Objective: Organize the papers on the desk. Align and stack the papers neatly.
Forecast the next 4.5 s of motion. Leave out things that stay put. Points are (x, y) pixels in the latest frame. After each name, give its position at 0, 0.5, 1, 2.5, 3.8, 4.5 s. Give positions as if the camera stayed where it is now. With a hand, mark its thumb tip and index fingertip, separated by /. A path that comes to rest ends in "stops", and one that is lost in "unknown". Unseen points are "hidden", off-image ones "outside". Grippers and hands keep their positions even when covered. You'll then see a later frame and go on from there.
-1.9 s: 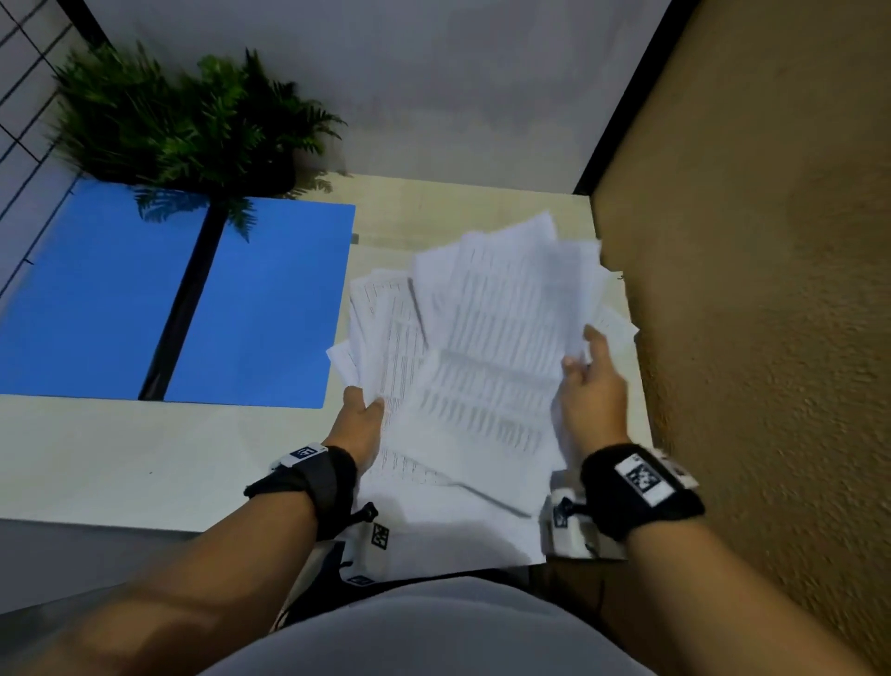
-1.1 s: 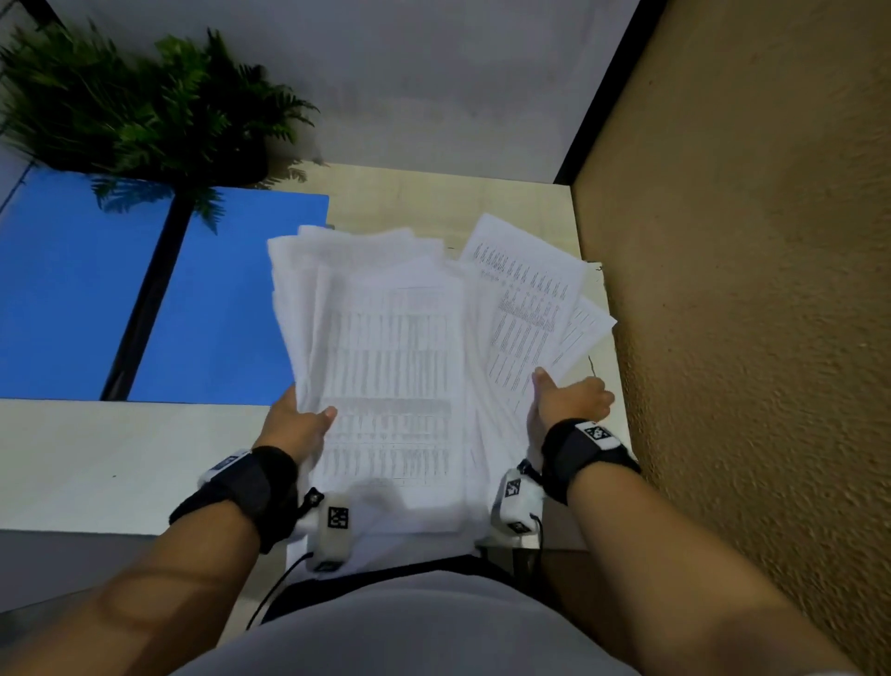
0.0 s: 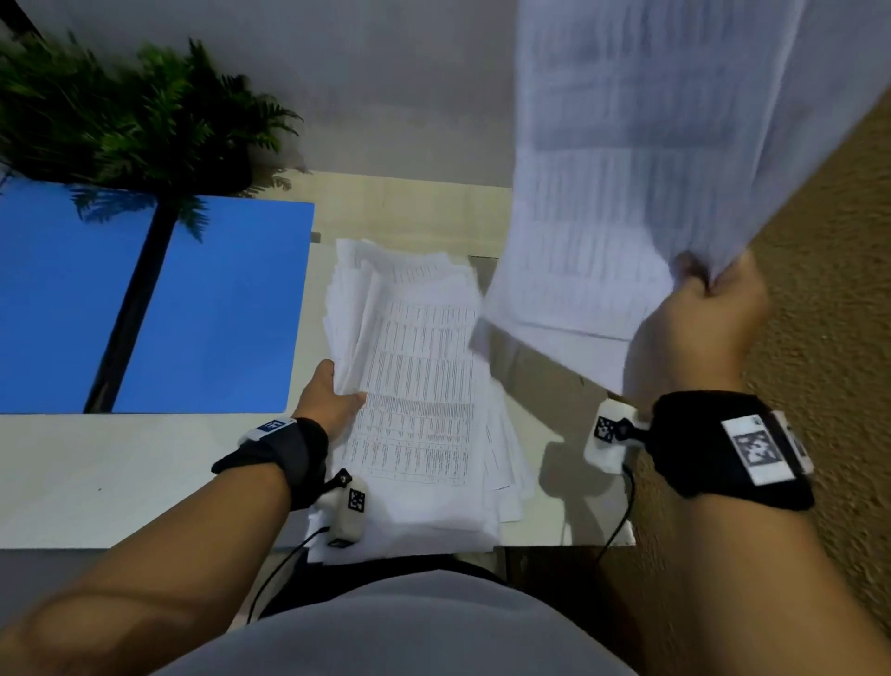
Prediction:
stack of printed white papers: (414, 397) (431, 390) (472, 338) (466, 309) (467, 314) (457, 313)
left hand: (364, 391)/(356, 377) (386, 382)/(342, 368) (408, 373)/(400, 334) (397, 331)/(397, 276) (413, 316)/(410, 250) (415, 283)/(399, 216)
right hand: (685, 261)/(689, 233) (468, 432)/(510, 395) (507, 384)/(511, 372) (626, 302)/(632, 270) (635, 249)/(624, 220) (555, 290)/(574, 243)

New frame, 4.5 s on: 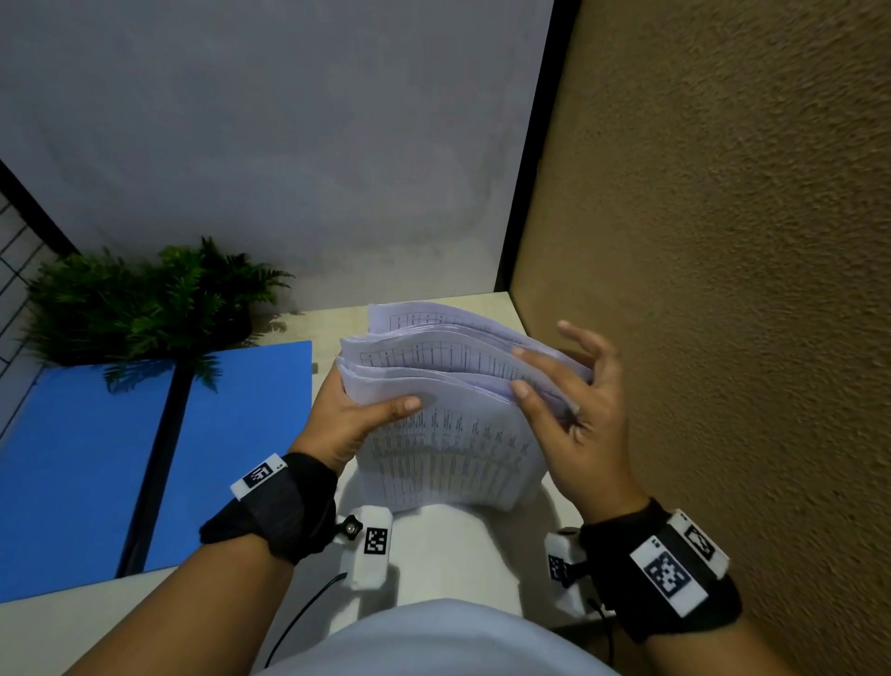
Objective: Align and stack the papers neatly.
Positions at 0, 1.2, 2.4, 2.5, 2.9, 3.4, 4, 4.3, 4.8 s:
stack of printed white papers: (452, 415) (461, 425) (453, 417) (452, 417) (448, 411) (437, 411) (454, 419) (454, 416) (433, 404)
left hand: (418, 400)/(394, 348) (420, 405)/(405, 362) (398, 343)/(400, 331) (392, 339)/(394, 334) (360, 336)/(368, 334) (370, 345)/(350, 324) (419, 408)/(408, 364) (410, 396)/(397, 360) (386, 376)/(373, 345)
right hand: (519, 386)/(524, 351) (508, 425)/(591, 344) (510, 395)/(524, 359) (510, 398)/(532, 360) (505, 387)/(549, 319) (513, 385)/(514, 340) (499, 408)/(570, 337) (505, 461)/(523, 386) (526, 398)/(515, 377)

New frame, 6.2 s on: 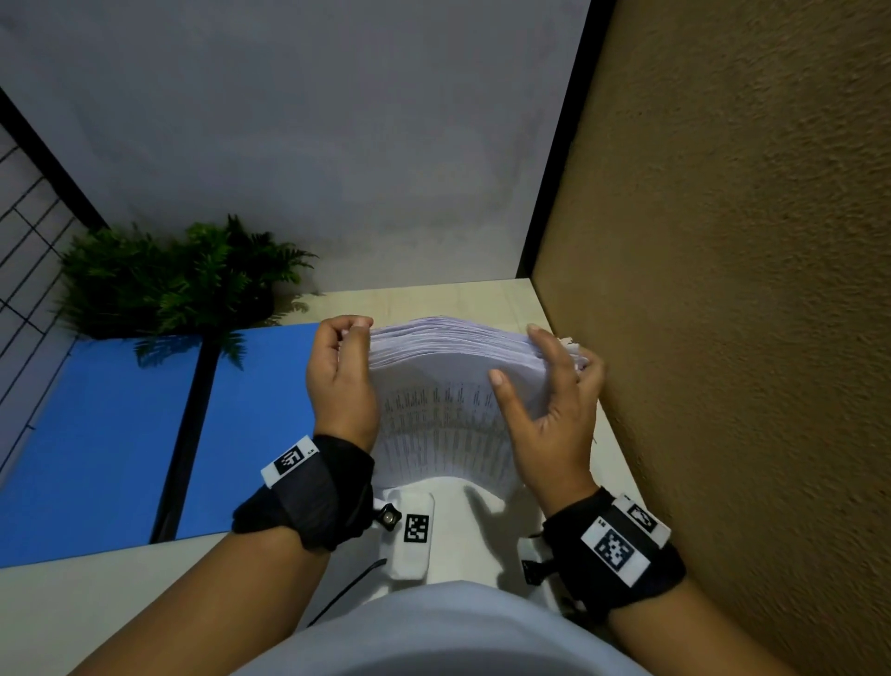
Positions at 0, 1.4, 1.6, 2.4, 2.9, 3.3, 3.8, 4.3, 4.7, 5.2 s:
stack of printed white papers: (448, 404) (452, 400) (455, 397) (477, 391) (473, 382) (493, 392) (493, 407) (488, 398) (488, 394) (489, 388)
left hand: (359, 326)/(371, 324) (435, 394)/(390, 341) (441, 396)/(402, 349) (449, 386)/(413, 342) (444, 374)/(428, 353) (459, 378)/(436, 349) (409, 324)/(414, 333) (420, 339)/(412, 319) (404, 326)/(415, 316) (460, 378)/(413, 339)
right hand: (500, 378)/(533, 331) (517, 363)/(529, 338) (515, 355)/(522, 335) (529, 349)/(553, 318) (505, 374)/(525, 338) (532, 376)/(562, 331) (541, 373)/(573, 331) (536, 369)/(554, 339) (542, 361)/(562, 335) (527, 374)/(595, 320)

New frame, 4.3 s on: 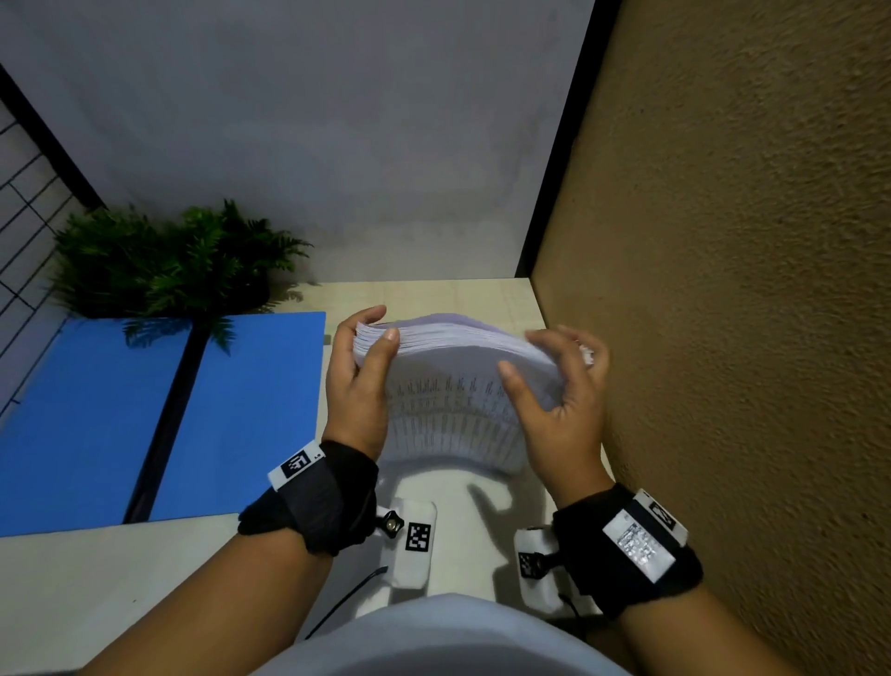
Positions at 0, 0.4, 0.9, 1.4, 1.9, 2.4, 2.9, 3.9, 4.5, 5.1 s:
stack of printed white papers: (457, 394) (457, 391) (462, 384) (461, 367) (466, 383) (466, 387) (469, 361) (449, 414) (447, 413) (445, 402)
left hand: (389, 330)/(386, 310) (373, 316)/(390, 307) (433, 373)/(391, 332) (411, 359)/(404, 329) (443, 357)/(403, 323) (437, 367)/(410, 331) (440, 346)/(431, 301) (372, 402)/(352, 391) (380, 417)/(354, 387) (371, 406)/(353, 380)
right hand: (507, 367)/(528, 338) (514, 359)/(538, 334) (498, 372)/(575, 320) (510, 356)/(529, 328) (514, 355)/(566, 306) (503, 386)/(525, 357) (499, 356)/(509, 353) (537, 414)/(553, 399) (522, 432)/(584, 378) (536, 417)/(549, 396)

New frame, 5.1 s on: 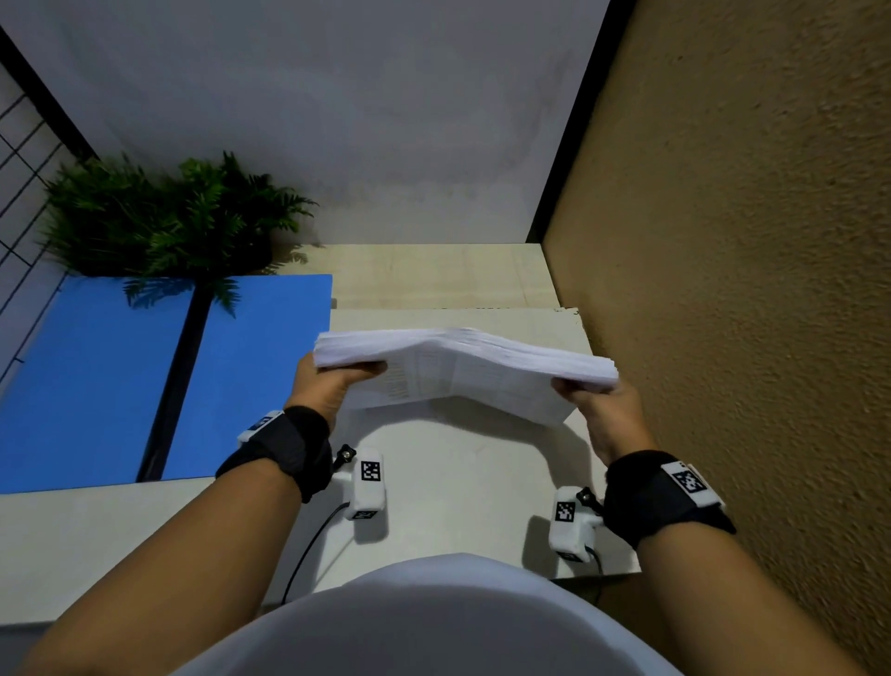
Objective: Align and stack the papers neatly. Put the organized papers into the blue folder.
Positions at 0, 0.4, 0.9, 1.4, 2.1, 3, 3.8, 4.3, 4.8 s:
stack of printed white papers: (459, 369) (448, 378) (461, 324) (479, 333) (492, 336) (344, 373) (277, 420) (273, 421) (328, 413)
blue folder with black spine: (177, 378) (177, 378) (177, 378) (177, 378) (177, 378) (171, 356) (185, 440) (166, 444) (260, 420)
left hand: (384, 372)/(365, 345) (382, 374)/(369, 350) (405, 322)/(384, 295) (458, 294)/(417, 243) (450, 347)/(433, 322) (201, 408)/(173, 406) (160, 504)/(141, 522) outside (191, 468)/(181, 442)
right hand: (552, 386)/(566, 365) (479, 368)/(470, 350) (514, 336)/(516, 315) (532, 302)/(555, 260) (537, 310)/(626, 231) (392, 395)/(387, 374) (309, 433)/(318, 418) (300, 435)/(317, 422) (338, 391)/(329, 424)

